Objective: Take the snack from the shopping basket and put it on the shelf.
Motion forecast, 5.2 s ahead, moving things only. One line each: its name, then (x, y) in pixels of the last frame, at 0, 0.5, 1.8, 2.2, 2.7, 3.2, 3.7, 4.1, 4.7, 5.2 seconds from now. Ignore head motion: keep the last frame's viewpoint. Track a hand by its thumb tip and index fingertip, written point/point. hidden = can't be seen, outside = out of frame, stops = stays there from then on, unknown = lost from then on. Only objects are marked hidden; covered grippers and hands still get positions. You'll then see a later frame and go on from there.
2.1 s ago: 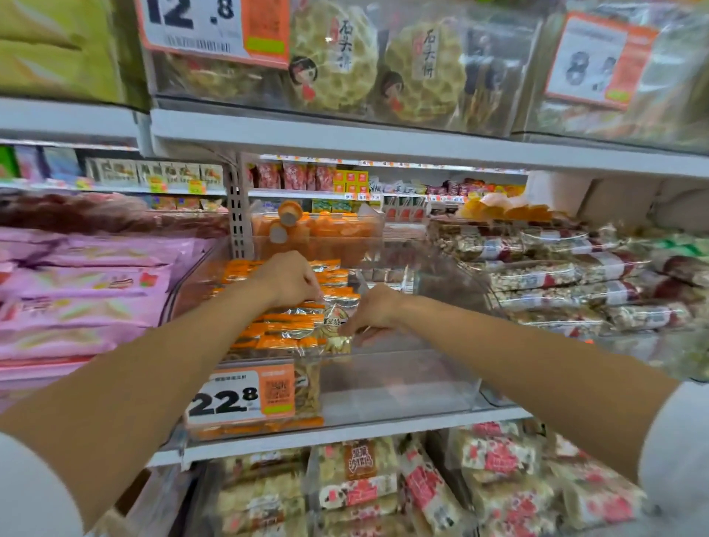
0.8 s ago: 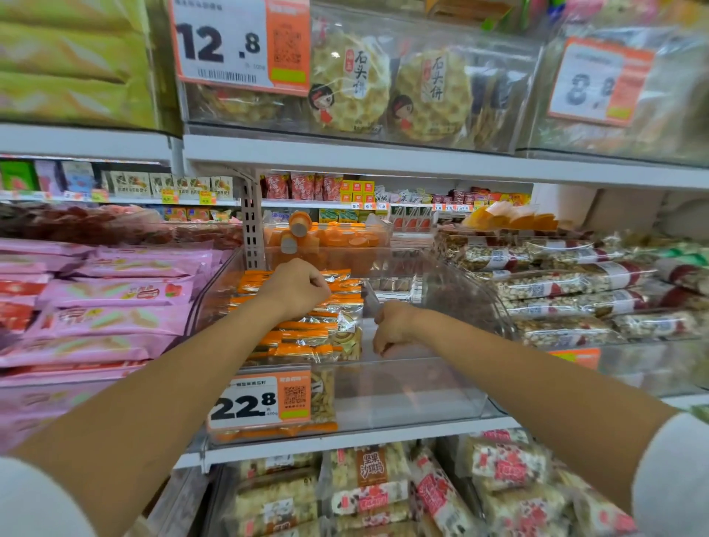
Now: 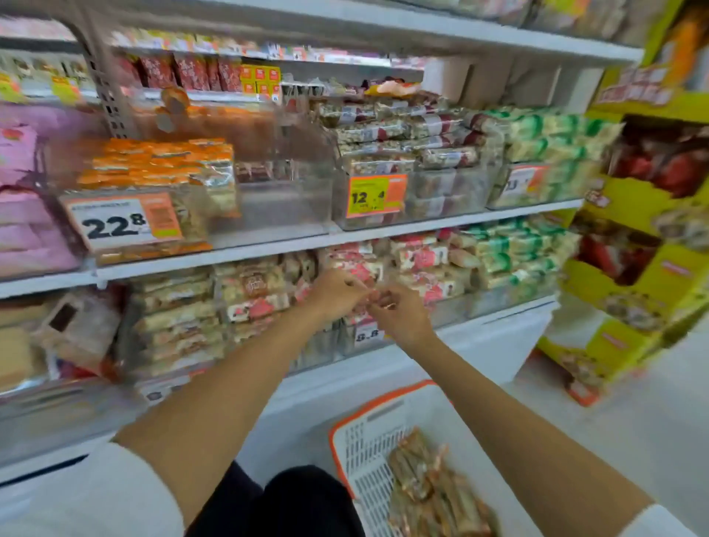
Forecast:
orange-edged snack packet: hidden hidden (422, 433) (393, 339) (342, 260) (253, 138) (229, 190) (227, 194) stops
left hand: (367, 295)/(367, 307) (398, 429)/(400, 432) (410, 427)/(409, 419) (376, 334)/(371, 325) (348, 233)/(344, 222) (243, 120)/(231, 100) (216, 168)/(212, 167) (210, 168)/(212, 168) (199, 140)/(206, 152) (190, 154)/(190, 156)
right hand: (369, 307)/(373, 310) (418, 440)/(415, 440) (432, 439)/(411, 433) (403, 312)/(412, 350) (342, 272)/(343, 264) (246, 148)/(265, 152) (223, 206)/(240, 202) (225, 209)/(240, 196) (242, 216)/(241, 213) (233, 204)/(240, 201)

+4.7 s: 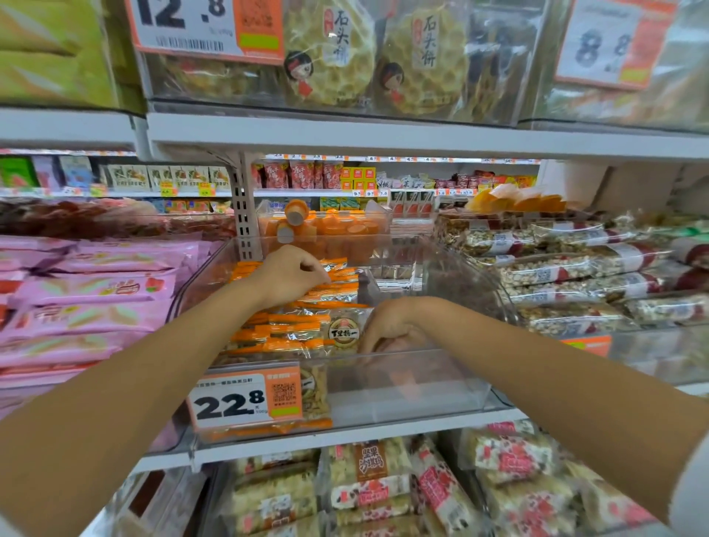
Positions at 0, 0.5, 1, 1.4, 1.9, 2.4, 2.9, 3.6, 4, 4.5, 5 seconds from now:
orange-edged snack packet: hidden hidden hidden hidden hidden hidden hidden outside outside (594, 504) (441, 310)
left hand: (328, 273)/(334, 285) (318, 292)/(318, 294) (292, 299)/(292, 300) (327, 273)/(321, 284) (484, 366)/(501, 395) outside outside outside outside (562, 517)/(550, 510) (435, 278)/(426, 282)
right hand: (363, 360)/(362, 358) (354, 345)/(363, 342) (349, 344)/(356, 342) (380, 312)/(383, 307) (496, 399)/(506, 405) outside outside outside outside (607, 523)/(625, 514) (452, 320)/(466, 299)

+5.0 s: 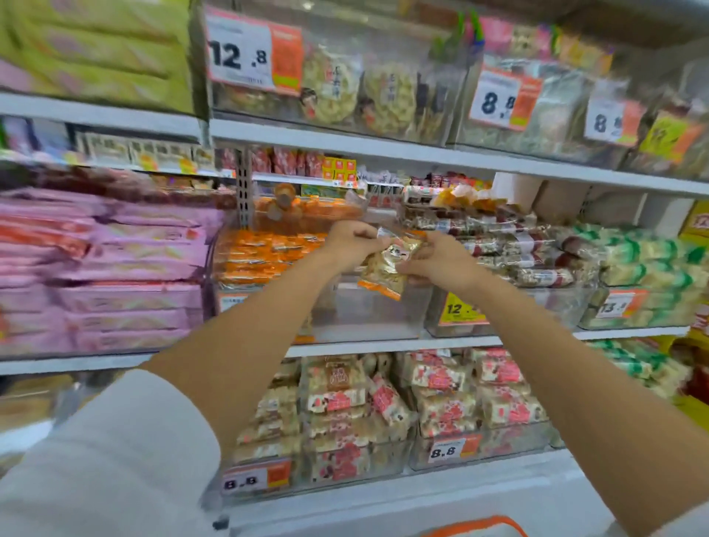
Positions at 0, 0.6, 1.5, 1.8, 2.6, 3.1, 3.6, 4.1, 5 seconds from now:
orange-edged snack packet: (390, 264) (330, 283) (326, 289) stops
left hand: (388, 244)/(383, 247) (328, 273)/(319, 275) (324, 264)/(317, 269) (332, 239)/(332, 251) (509, 481)/(506, 490) outside outside outside outside
right hand: (397, 271)/(407, 259) (334, 294)/(343, 293) (331, 313)/(344, 299) (368, 258)/(368, 243) (508, 484)/(516, 489) outside outside outside outside

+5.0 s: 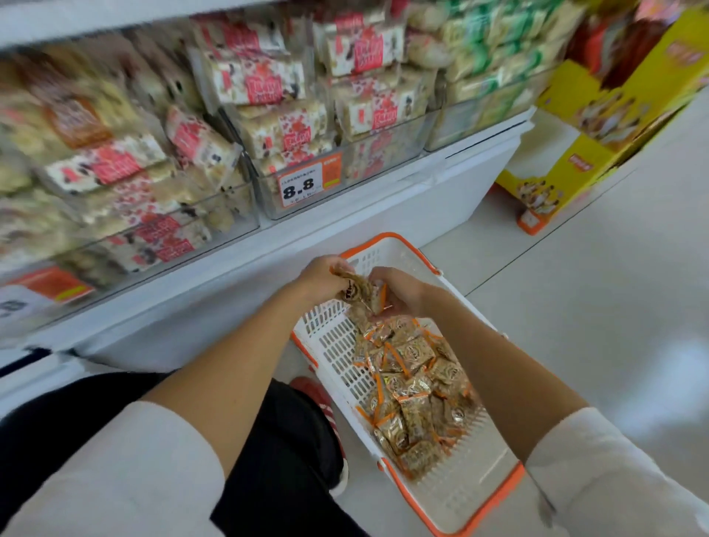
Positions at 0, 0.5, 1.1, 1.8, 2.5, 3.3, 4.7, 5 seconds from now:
orange-edged snack packet: (361, 292) (309, 134) outside outside hidden hidden hidden outside
orange-edged snack packet: hidden hidden hidden hidden hidden hidden (372, 281) (319, 172)
left hand: (346, 286)/(353, 275) (291, 117)/(295, 125) outside outside outside (355, 292)/(355, 299) (357, 273)/(350, 261) (310, 182)/(309, 186)
right hand: (367, 279)/(360, 293) (337, 89)/(379, 140) outside outside outside (386, 303)/(382, 299) (359, 259)/(373, 283) (334, 119)/(348, 174)

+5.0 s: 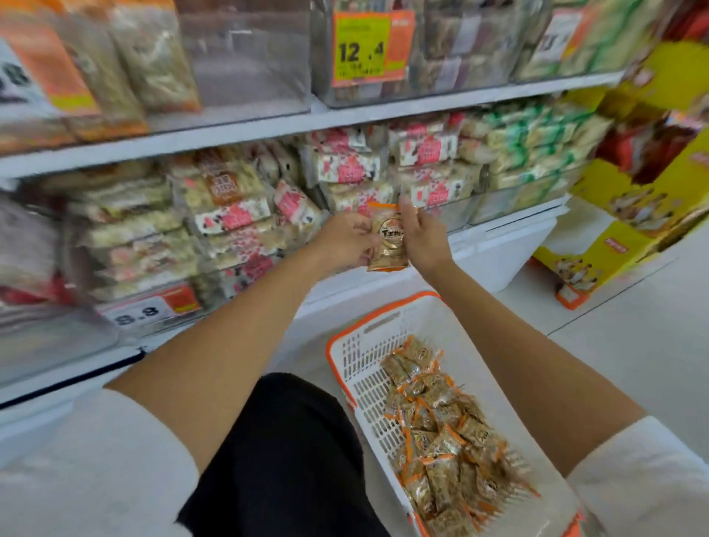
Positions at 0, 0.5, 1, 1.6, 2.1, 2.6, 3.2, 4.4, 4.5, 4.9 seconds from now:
orange-edged snack packet: (388, 236) (302, 97) outside (149, 48) (157, 73) stops
orange-edged snack packet: hidden hidden hidden hidden hidden hidden hidden (399, 298) (389, 276) (338, 204)
left hand: (378, 242)/(378, 245) (290, 101)/(286, 93) outside (132, 14)/(135, 25) outside (387, 232)/(383, 245) (390, 352)/(388, 361) (389, 296)/(386, 293) (377, 274)/(373, 268) (320, 188)/(323, 195)
right hand: (402, 198)/(408, 239) (316, 64)/(334, 121) outside (162, 51)/(194, 56) outside (390, 247)/(388, 250) (429, 376)/(428, 384) (423, 274)/(415, 278) (420, 251)/(415, 263) (354, 215)/(366, 192)

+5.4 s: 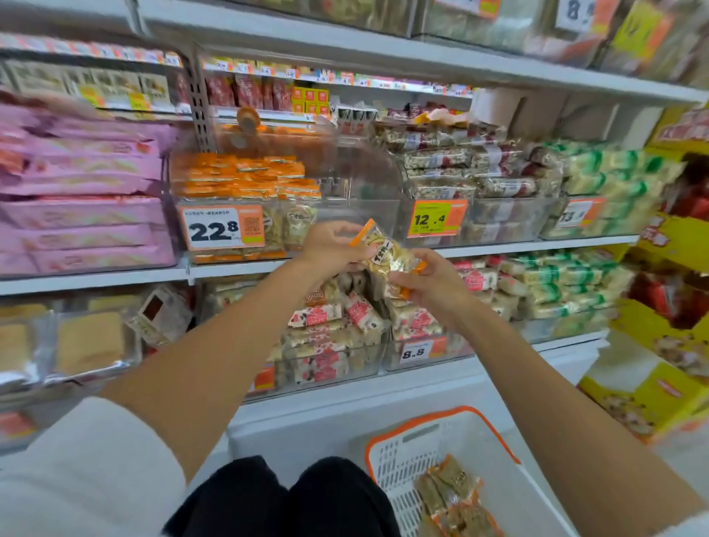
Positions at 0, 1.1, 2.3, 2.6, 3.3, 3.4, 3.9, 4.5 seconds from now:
orange-edged snack packet: (388, 257) (298, 216) hidden hidden hidden hidden hidden (301, 222)
orange-edged snack packet: hidden hidden hidden outside outside outside (454, 405) (379, 283)
left hand: (378, 252)/(366, 236) (301, 203)/(304, 193) (465, 436)/(461, 441) (448, 493)/(449, 500) (448, 516)/(454, 525) (444, 503)/(453, 510) (449, 371)/(452, 377) (379, 255)/(379, 252)
right hand: (387, 280)/(397, 262) (315, 207)/(321, 208) (475, 449)/(469, 444) (478, 529)/(472, 525) outside outside (438, 373)/(442, 382) (382, 292)/(384, 285)

